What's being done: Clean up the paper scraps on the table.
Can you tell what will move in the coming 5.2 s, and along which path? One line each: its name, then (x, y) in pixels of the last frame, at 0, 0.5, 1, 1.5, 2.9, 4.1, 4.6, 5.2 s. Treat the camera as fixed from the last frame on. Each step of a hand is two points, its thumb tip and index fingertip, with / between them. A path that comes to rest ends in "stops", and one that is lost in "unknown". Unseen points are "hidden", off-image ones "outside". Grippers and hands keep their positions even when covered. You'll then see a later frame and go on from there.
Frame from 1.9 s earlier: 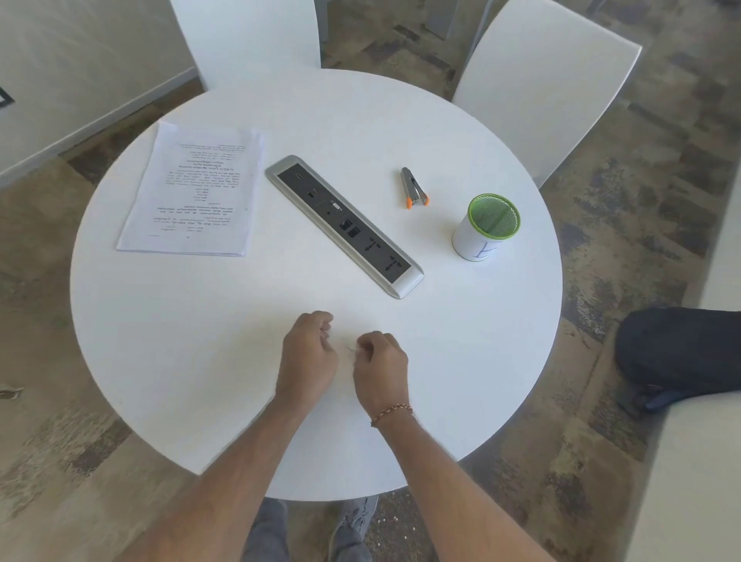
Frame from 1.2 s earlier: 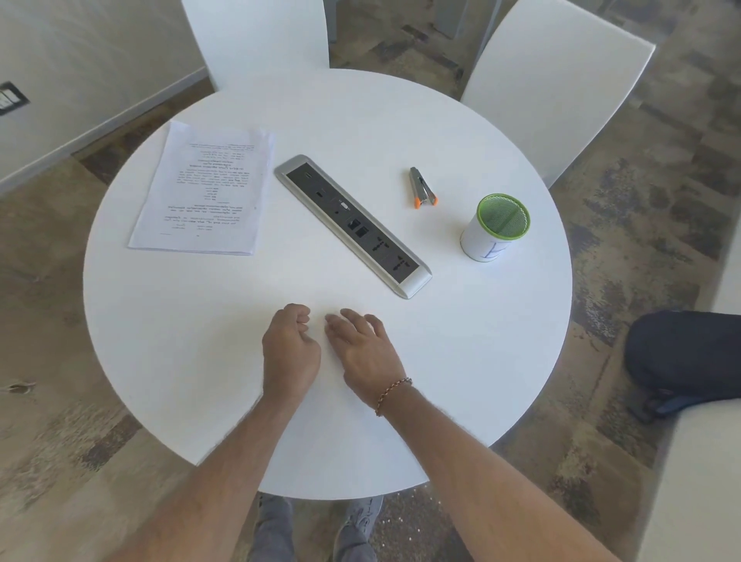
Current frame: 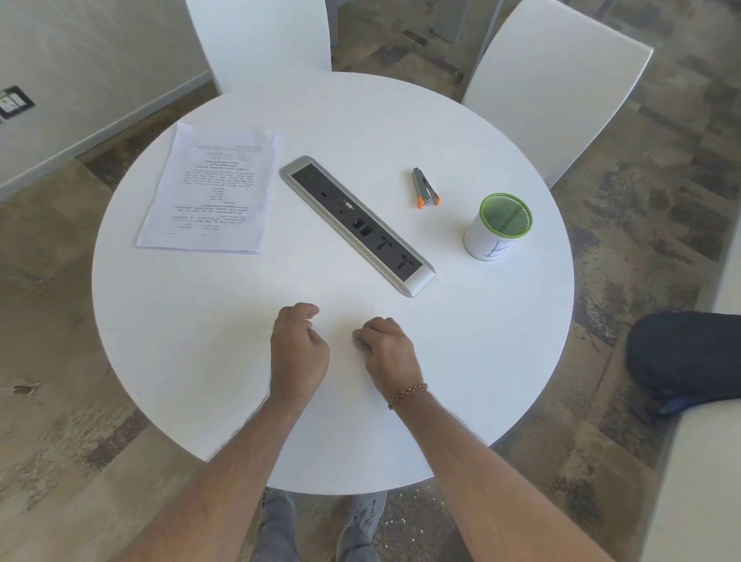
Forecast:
left hand: (297, 336)/(314, 311) (301, 335)/(319, 309) (314, 331)/(328, 310) (324, 323)/(335, 303) (321, 338)/(331, 313) (315, 338)/(328, 307) (307, 341)/(321, 312) (301, 345)/(315, 314)
right hand: (369, 343)/(359, 343) (383, 350)/(366, 347) (457, 269)/(466, 260) (522, 214)/(511, 218) (396, 334)/(382, 296) (377, 350)/(367, 337) (370, 346)/(358, 344) (375, 346)/(360, 347)

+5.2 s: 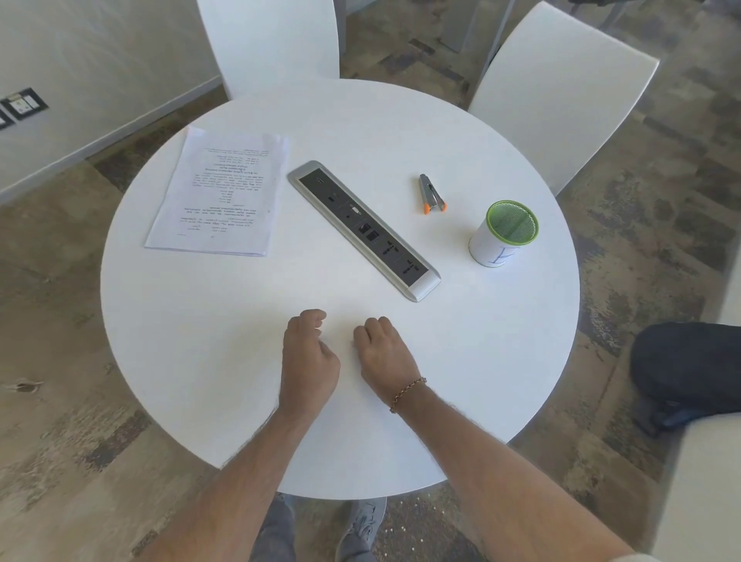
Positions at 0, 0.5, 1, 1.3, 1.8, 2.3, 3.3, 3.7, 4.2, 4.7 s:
left hand: (306, 348)/(321, 316) (317, 349)/(331, 320) (366, 289)/(375, 276) (357, 290)/(367, 275) (326, 320)/(341, 304) (319, 352)/(327, 311) (334, 353)/(335, 315) (321, 354)/(324, 314) (314, 351)/(323, 311) (305, 354)/(314, 313)
right hand: (379, 350)/(365, 351) (406, 321)/(399, 324) (491, 255)/(495, 252) (525, 218)/(518, 228) (500, 245)/(489, 242) (422, 347)/(409, 311) (383, 350)/(374, 334) (376, 365)/(372, 345) (361, 358)/(354, 338) (370, 355)/(358, 354)

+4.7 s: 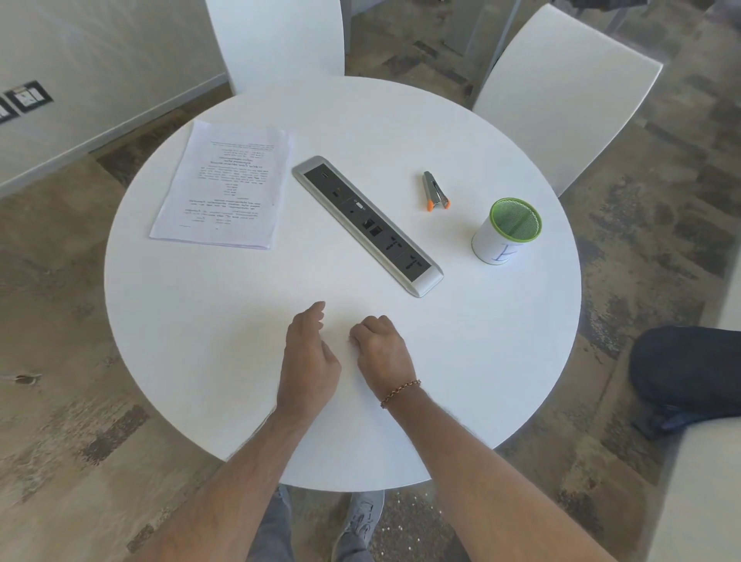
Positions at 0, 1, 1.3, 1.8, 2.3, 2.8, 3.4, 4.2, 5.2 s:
left hand: (308, 345)/(318, 306) (335, 349)/(338, 310) (314, 356)/(313, 309) (328, 365)/(335, 318) (338, 346)/(330, 315) (313, 338)/(317, 311) (312, 337)/(320, 309) (332, 320)/(337, 294) (322, 345)/(333, 316)
right hand: (372, 349)/(360, 347) (365, 340)/(361, 341) (364, 344)/(357, 328) (357, 337)/(355, 326) (357, 336)/(350, 336) (360, 341)/(356, 342) (371, 337)/(357, 332) (535, 215)/(529, 223) (379, 339)/(364, 328)

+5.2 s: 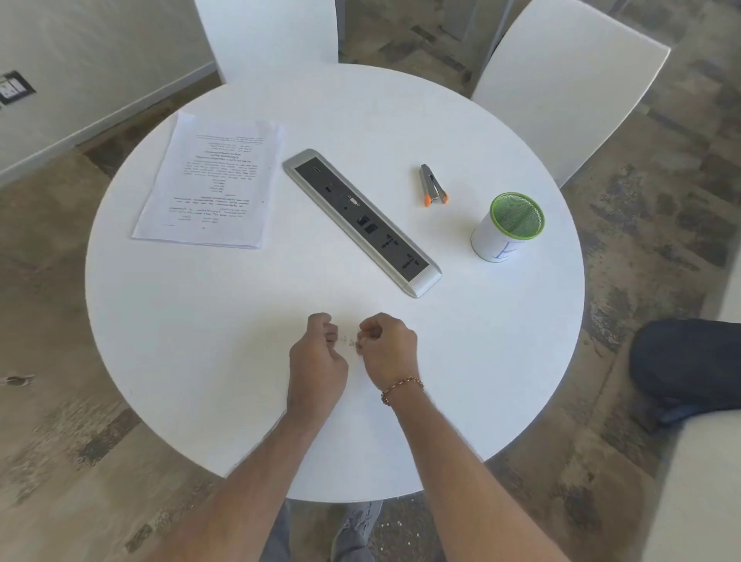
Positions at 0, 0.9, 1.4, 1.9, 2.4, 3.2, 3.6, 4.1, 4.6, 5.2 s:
left hand: (315, 351)/(327, 319) (289, 348)/(304, 314) (298, 348)/(311, 316) (300, 348)/(312, 316) (313, 339)/(320, 311) (315, 352)/(326, 330) (326, 349)/(333, 319) (295, 354)/(305, 319) (291, 350)/(302, 317) (307, 340)/(315, 310)
right hand: (375, 343)/(359, 331) (360, 342)/(347, 344) (365, 353)/(351, 351) (424, 299)/(417, 298) (536, 213)/(529, 219) (402, 326)/(387, 322) (363, 338)/(349, 326) (357, 343)/(344, 343) (370, 342)/(351, 349) (398, 316)/(398, 319)

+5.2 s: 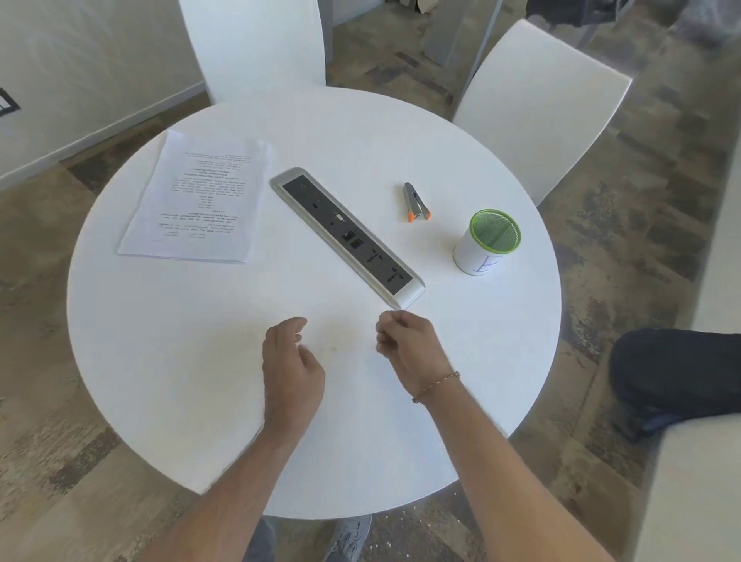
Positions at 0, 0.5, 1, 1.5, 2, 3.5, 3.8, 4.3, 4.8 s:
small pile of tiny gray scraps: (332, 348) (332, 348) (332, 348) (332, 348) (332, 348) (332, 348) (325, 361) hidden hidden
left hand: (294, 353)/(302, 323) (314, 343)/(322, 317) (325, 314)/(327, 298) (291, 347)/(305, 319) (288, 365)/(301, 334) (282, 368)/(287, 327) stops
right hand: (384, 328)/(383, 331) (518, 230)/(510, 228) (513, 234)/(504, 237) (499, 232)/(490, 231) (360, 345)/(350, 335) (340, 359)/(338, 337) (338, 363)/(332, 366) (350, 362)/(328, 370) (343, 345)/(335, 353)

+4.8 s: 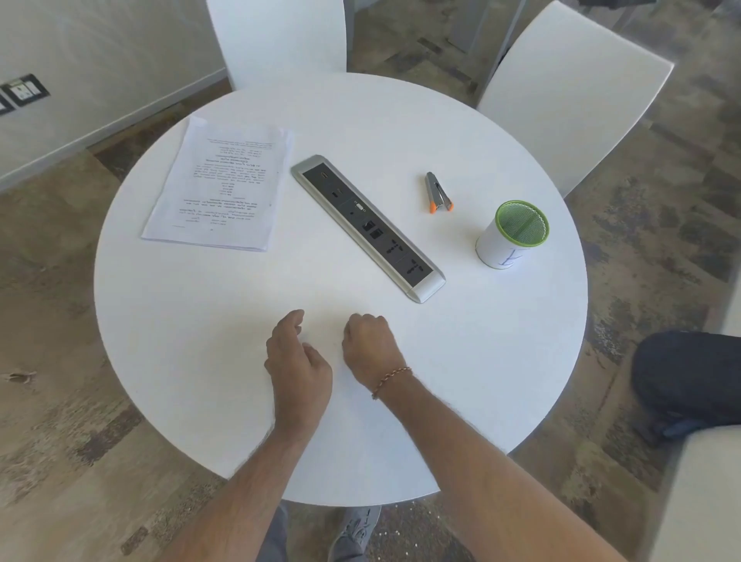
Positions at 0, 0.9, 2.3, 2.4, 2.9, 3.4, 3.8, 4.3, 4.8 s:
left hand: (297, 354)/(300, 316) (295, 357)/(304, 321) (323, 337)/(335, 312) (323, 336)/(335, 311) (315, 334)/(327, 308) (298, 353)/(311, 318) (304, 357)/(315, 320) (302, 351)/(313, 313) (287, 351)/(298, 312)
right hand: (360, 336)/(352, 344) (366, 342)/(354, 348) (532, 225)/(535, 215) (534, 226)/(531, 218) (546, 226)/(528, 218) (377, 333)/(373, 334) (353, 344)/(363, 344) (361, 335)/(360, 339) (354, 352)/(344, 358)

